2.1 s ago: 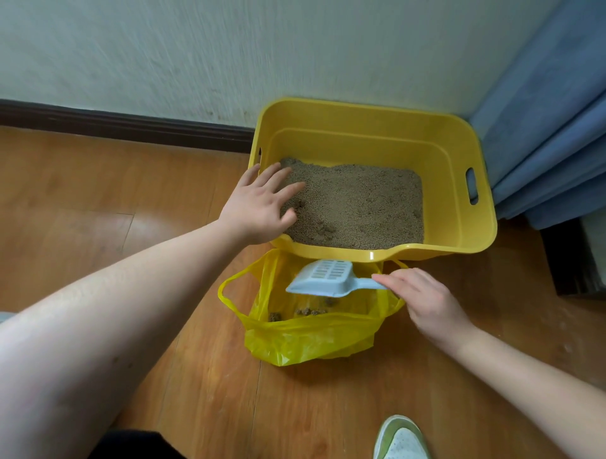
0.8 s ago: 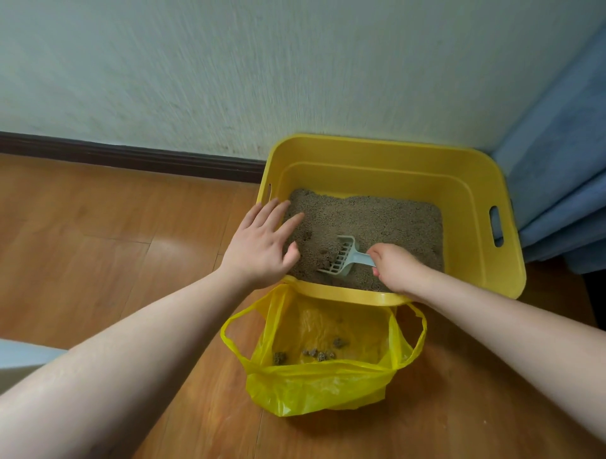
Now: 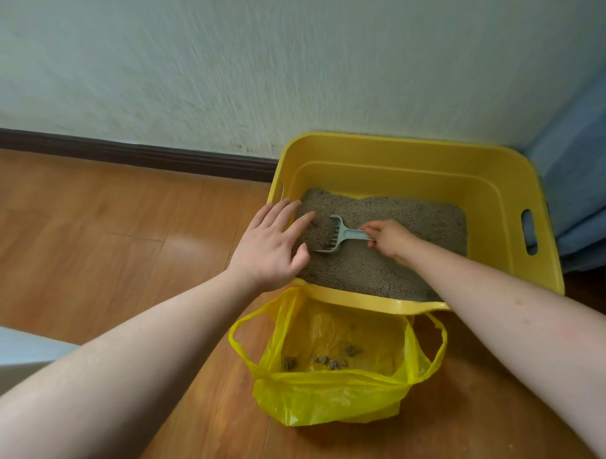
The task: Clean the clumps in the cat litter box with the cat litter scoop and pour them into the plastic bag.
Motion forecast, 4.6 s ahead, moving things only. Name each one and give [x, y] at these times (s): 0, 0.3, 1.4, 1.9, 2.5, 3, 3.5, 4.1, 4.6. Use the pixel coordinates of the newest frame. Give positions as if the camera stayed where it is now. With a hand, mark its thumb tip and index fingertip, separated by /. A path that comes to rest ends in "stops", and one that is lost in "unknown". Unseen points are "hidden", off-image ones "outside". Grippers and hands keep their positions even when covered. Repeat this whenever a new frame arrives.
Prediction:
light blue litter scoop: [339, 235] [341, 235] [377, 246] [387, 245] [352, 362] [347, 354] [358, 338] [355, 335] [392, 232]
right hand: [368, 230]/[360, 230] [370, 230]/[362, 232] [424, 247]/[411, 246] [445, 251]/[428, 249] [413, 374]/[396, 374] [397, 364]/[380, 371] [411, 361]/[390, 365] [423, 345]/[402, 348] [433, 226]/[423, 232]

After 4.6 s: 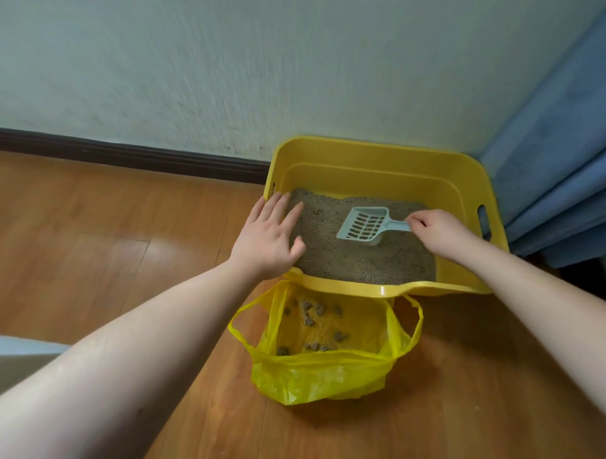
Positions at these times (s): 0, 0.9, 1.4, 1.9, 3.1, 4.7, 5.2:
light blue litter scoop: [374, 225] [327, 210] [333, 208] [358, 220] [333, 333] [326, 259] [314, 258]
right hand: [409, 218]/[400, 225] [349, 206]/[344, 208] [365, 213]/[355, 212] [398, 226]/[386, 225] [382, 332]/[368, 338] [355, 261]/[351, 266] [332, 280]/[329, 276]

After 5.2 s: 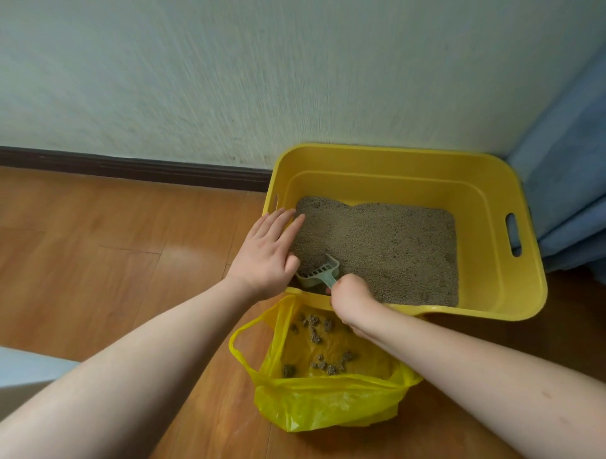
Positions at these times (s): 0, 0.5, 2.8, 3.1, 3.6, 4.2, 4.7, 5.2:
light blue litter scoop: [321, 272] [329, 231] [329, 214] [327, 212] [326, 210] [349, 223] [365, 293] [348, 337]
right hand: [340, 296]/[338, 291] [340, 250]/[340, 249] [324, 241]/[325, 239] [323, 244]/[327, 242] [341, 245]/[329, 249] [373, 256]/[364, 265] [402, 342]/[397, 352] [411, 376]/[403, 360]

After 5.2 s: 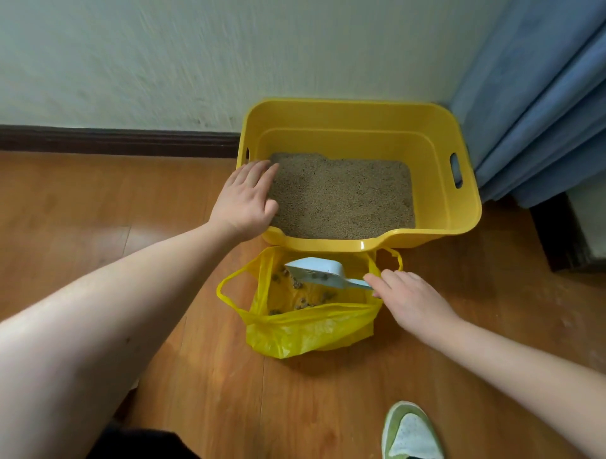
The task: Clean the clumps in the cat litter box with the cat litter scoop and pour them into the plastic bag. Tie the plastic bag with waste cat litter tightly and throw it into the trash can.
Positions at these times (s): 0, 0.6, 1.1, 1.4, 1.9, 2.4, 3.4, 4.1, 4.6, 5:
light blue litter scoop: [327, 274] [325, 278] [385, 178] [360, 201] [343, 192] [349, 193] stops
yellow plastic bag: [310, 309] [310, 309] [310, 309] [310, 309] [310, 309] [310, 309] [315, 311] [340, 382] hidden hidden
left hand: [270, 199]/[273, 165] [270, 199]/[273, 167] [273, 199]/[276, 167] [272, 199]/[276, 169] [272, 198]/[275, 169] [272, 197]/[276, 172] [250, 301]/[245, 316] [215, 363]/[219, 404] unknown
right hand: [382, 291]/[375, 283] [389, 286]/[366, 272] [420, 186]/[415, 196] [392, 189]/[392, 202] [365, 183]/[368, 190] [404, 174]/[392, 189] [389, 299]/[380, 313] [474, 373]/[458, 396] unknown

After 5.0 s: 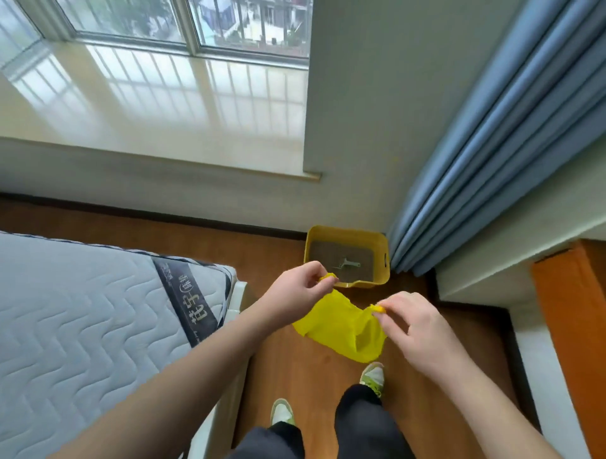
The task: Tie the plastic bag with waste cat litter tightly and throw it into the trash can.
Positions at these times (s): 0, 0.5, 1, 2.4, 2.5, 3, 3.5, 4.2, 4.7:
yellow plastic bag: [342, 326] [399, 363] [549, 427] outside outside outside outside hidden hidden
left hand: [336, 279]/[328, 289] [534, 250]/[485, 271] outside [324, 384]/[289, 346] outside/[357, 358] outside outside unknown
right hand: [376, 312]/[371, 311] [518, 213]/[462, 218] [593, 316]/[574, 351] outside/[583, 438] outside outside unknown

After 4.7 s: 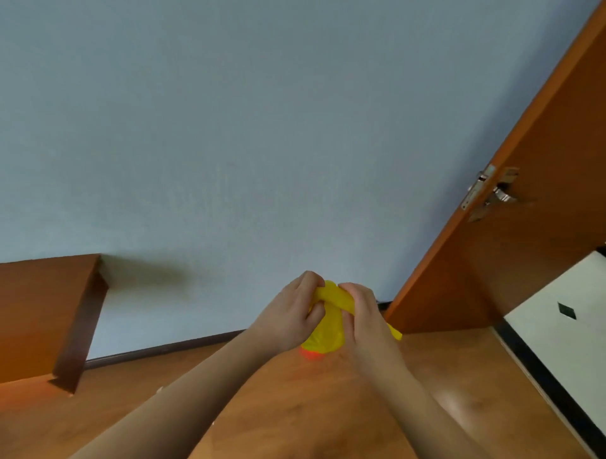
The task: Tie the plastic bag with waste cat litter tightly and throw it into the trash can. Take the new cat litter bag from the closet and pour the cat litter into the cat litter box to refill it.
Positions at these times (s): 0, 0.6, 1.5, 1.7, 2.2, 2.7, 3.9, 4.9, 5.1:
yellow plastic bag: [328, 319] [376, 268] [341, 296] [333, 306] [323, 326] [319, 335] [347, 310] [347, 310] hidden
left hand: [320, 300]/[322, 289] [373, 259]/[369, 253] [337, 294]/[335, 288] [329, 304]/[327, 300] [317, 326]/[316, 322] [310, 336]/[312, 334] [349, 291]/[334, 281] [471, 291]/[440, 262] [576, 318]/[537, 281]
right hand: [342, 305]/[337, 284] [384, 260]/[382, 245] [350, 296]/[347, 287] [339, 304]/[337, 296] [330, 323]/[326, 316] [327, 332]/[325, 329] [352, 297]/[352, 290] [470, 297]/[467, 279] [554, 326]/[549, 306]

